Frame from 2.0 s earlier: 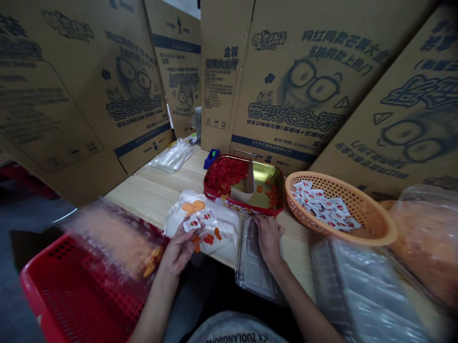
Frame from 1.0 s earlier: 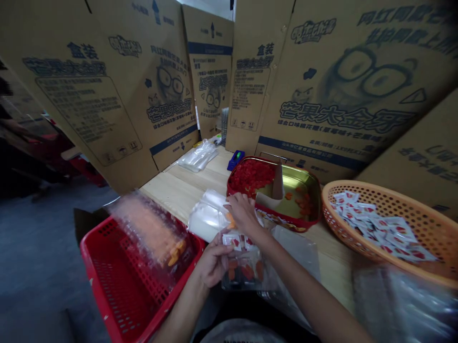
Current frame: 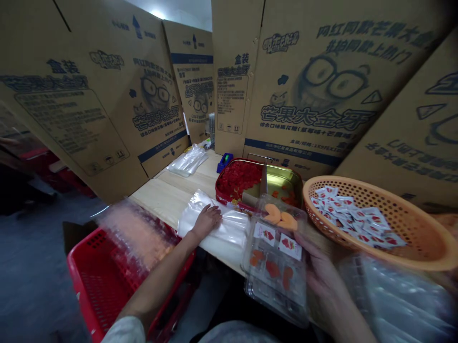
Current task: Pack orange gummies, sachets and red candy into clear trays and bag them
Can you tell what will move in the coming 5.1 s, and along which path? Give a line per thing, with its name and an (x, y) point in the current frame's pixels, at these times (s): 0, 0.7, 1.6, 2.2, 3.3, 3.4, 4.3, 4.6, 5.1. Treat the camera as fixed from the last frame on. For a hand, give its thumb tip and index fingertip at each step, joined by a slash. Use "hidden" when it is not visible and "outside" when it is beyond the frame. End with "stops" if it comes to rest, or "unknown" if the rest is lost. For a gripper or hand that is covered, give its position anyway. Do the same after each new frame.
clear compartment tray: (276, 248) (254, 245) (273, 246) (274, 250) (309, 185) (309, 180) (273, 217) (251, 247) (229, 271)
clear plastic tray lid: (276, 248) (254, 245) (273, 246) (274, 250) (309, 185) (309, 180) (273, 217) (251, 247) (229, 271)
clear plastic bag: (217, 225) (234, 263) (207, 217) (203, 215) (243, 265) (257, 281) outside hidden hidden
left hand: (221, 218)/(223, 219) (230, 228)/(231, 223) (187, 191)/(183, 189) (186, 188)/(184, 185) (231, 246)/(223, 234) (235, 253)/(226, 239) (235, 253)/(231, 240) (231, 245)/(226, 239) (218, 254)/(216, 236)
right hand: (292, 235)/(284, 231) (271, 230)/(269, 224) (286, 235)/(286, 230) (286, 240)/(284, 234) (340, 191)/(337, 182) (342, 184)/(335, 177) (298, 211)/(296, 204) (269, 235)/(271, 224) (247, 251)/(245, 225)

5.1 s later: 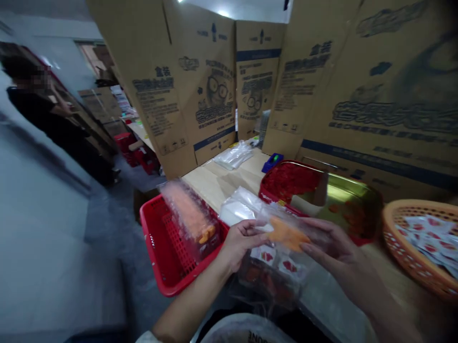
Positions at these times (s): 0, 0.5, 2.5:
clear compartment tray: (278, 257) (237, 256) hidden
clear plastic tray lid: (278, 257) (237, 256) hidden
clear plastic bag: (272, 272) (235, 258) hidden
left hand: (270, 239)/(265, 225) (235, 246)/(239, 239) (266, 276)/(274, 266)
right hand: (302, 246)/(301, 222) (252, 247)/(244, 246) outside

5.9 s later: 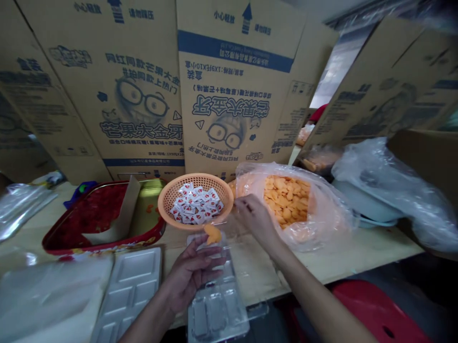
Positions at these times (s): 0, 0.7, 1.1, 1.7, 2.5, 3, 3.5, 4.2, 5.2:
clear compartment tray: (213, 267) (212, 260) (212, 262) (193, 262) (143, 266) (128, 266) (120, 268) (103, 277) (33, 297)
orange gummies: (212, 233) (205, 233) (204, 234) (180, 235) (133, 236) (122, 241) (117, 242) (90, 252) (3, 282)
orange gummies: hidden hidden hidden (195, 215) (147, 231) (136, 235) (131, 236) (105, 243) (30, 265)
white and red sachet: hidden hidden hidden hidden hidden hidden hidden (90, 280) (6, 313)
white and red sachet: hidden hidden hidden hidden hidden hidden hidden (118, 249) (58, 274)
left hand: (213, 259)/(208, 238) (205, 257)/(200, 236) (203, 260)/(199, 239) (177, 266)/(178, 240) (124, 271)/(131, 239) (115, 273)/(120, 244) (109, 280)/(117, 248) (79, 301)/(92, 256) outside/(8, 287)
right hand: (240, 201)/(237, 205) (268, 204)/(260, 211) (269, 194)/(266, 198) (201, 210)/(200, 209) (178, 207)/(174, 206) (195, 225)/(192, 222) unknown

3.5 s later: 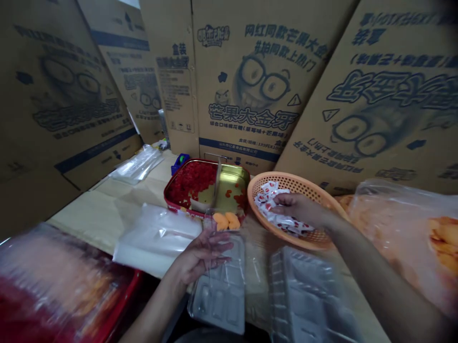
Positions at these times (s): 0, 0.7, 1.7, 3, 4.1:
clear compartment tray: (224, 248) (213, 249) (166, 236) (163, 232) (162, 230)
orange gummies: (220, 221) (202, 221) (153, 217) (148, 215) (146, 214)
orange gummies: (233, 221) (214, 219) (164, 211) (159, 210) (156, 209)
white and red sachet: hidden (203, 246) (154, 239) (151, 233) (151, 230)
white and red sachet: hidden (227, 231) (179, 226) (172, 221) (171, 218)
left hand: (218, 256)/(218, 226) (200, 262)/(201, 224) (152, 251)/(152, 220) (150, 243)/(149, 218) (150, 241)/(149, 217)

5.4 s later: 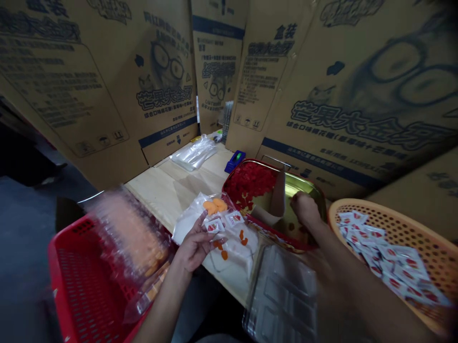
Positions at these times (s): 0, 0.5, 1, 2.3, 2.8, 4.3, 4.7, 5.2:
clear compartment tray: (223, 227) (223, 227) (222, 226) (224, 257) (221, 258) (240, 297) (247, 290) (280, 294)
clear plastic tray lid: (283, 297) (283, 297) (283, 297) (283, 297) (278, 306) (243, 298) (248, 293) (281, 297)
orange gummies: (210, 207) (209, 207) (209, 207) (212, 232) (206, 234) hidden (236, 247) (276, 246)
orange gummies: (220, 205) (220, 204) (219, 204) (225, 230) (219, 233) hidden (252, 251) (295, 256)
white and red sachet: (214, 226) (213, 226) (213, 225) (213, 256) (208, 259) hidden (232, 277) (265, 272)
white and red sachet: (234, 219) (233, 220) (233, 219) (238, 252) (234, 253) hidden (262, 283) (298, 293)
orange-red candy pieces: (243, 237) (242, 236) (243, 237) (250, 277) (244, 279) hidden (270, 333) outside
orange-red candy pieces: (221, 250) (221, 250) (221, 250) (218, 289) (214, 292) (236, 334) (232, 322) (255, 309)
red candy pieces: hidden hidden hidden (232, 278) (226, 281) (252, 328) (250, 321) (276, 319)
left hand: (215, 235)/(209, 211) (214, 235)/(207, 211) (214, 236)/(207, 212) (213, 273)/(208, 232) (207, 274)/(203, 235) (228, 294)/(229, 256) (231, 279)/(233, 248) unknown

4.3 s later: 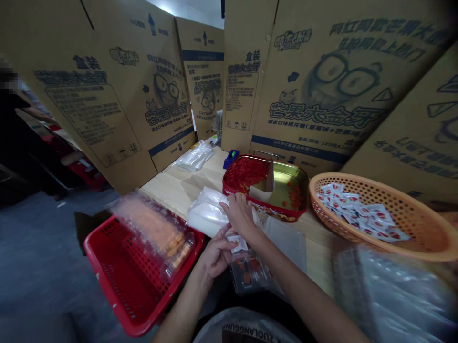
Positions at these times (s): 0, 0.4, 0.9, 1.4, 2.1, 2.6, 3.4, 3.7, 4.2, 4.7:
clear compartment tray: (245, 250) (249, 241) (273, 240) (273, 239) (306, 241) (304, 227) (301, 204) (287, 210) (280, 216) (276, 218)
clear plastic tray lid: (247, 248) (249, 241) (272, 240) (272, 240) (304, 240) (302, 226) (299, 204) (286, 209) (278, 215) (275, 217)
clear plastic bag: (212, 213) (212, 213) (212, 213) (218, 205) (218, 229) (228, 266) (239, 263) (234, 266) (227, 265) (236, 272)
orange gummies: hidden (237, 214) (267, 209) (267, 210) (310, 201) (312, 194) (317, 181) (299, 187) (293, 191) (286, 192)
orange gummies: hidden (249, 215) (280, 212) (282, 214) (328, 210) (330, 204) (334, 193) (316, 196) (310, 200) (302, 200)
white and red sachet: hidden (237, 235) (261, 228) (261, 232) (295, 221) (292, 209) (289, 190) (272, 200) (270, 206) (264, 208)
white and red sachet: hidden (259, 235) (285, 236) (287, 240) (326, 241) (322, 231) (315, 215) (298, 220) (293, 224) (289, 225)
orange-red candy pieces: hidden (268, 264) (290, 268) (292, 267) (321, 278) (310, 262) (294, 238) (281, 245) (278, 249) (275, 252)
orange-red candy pieces: (245, 273) (241, 263) (256, 253) (256, 261) (279, 248) (273, 232) (264, 209) (255, 216) (251, 222) (248, 226)
red candy pieces: (256, 268) (253, 260) (272, 256) (273, 262) (300, 257) (293, 241) (282, 218) (269, 226) (266, 232) (263, 234)
left hand: (235, 246)/(234, 224) (236, 234)/(235, 217) unknown
right hand: (222, 202)/(228, 200) (255, 224)/(252, 224) (283, 227)/(283, 222) (285, 229)/(284, 224) (325, 228)/(322, 218) unknown

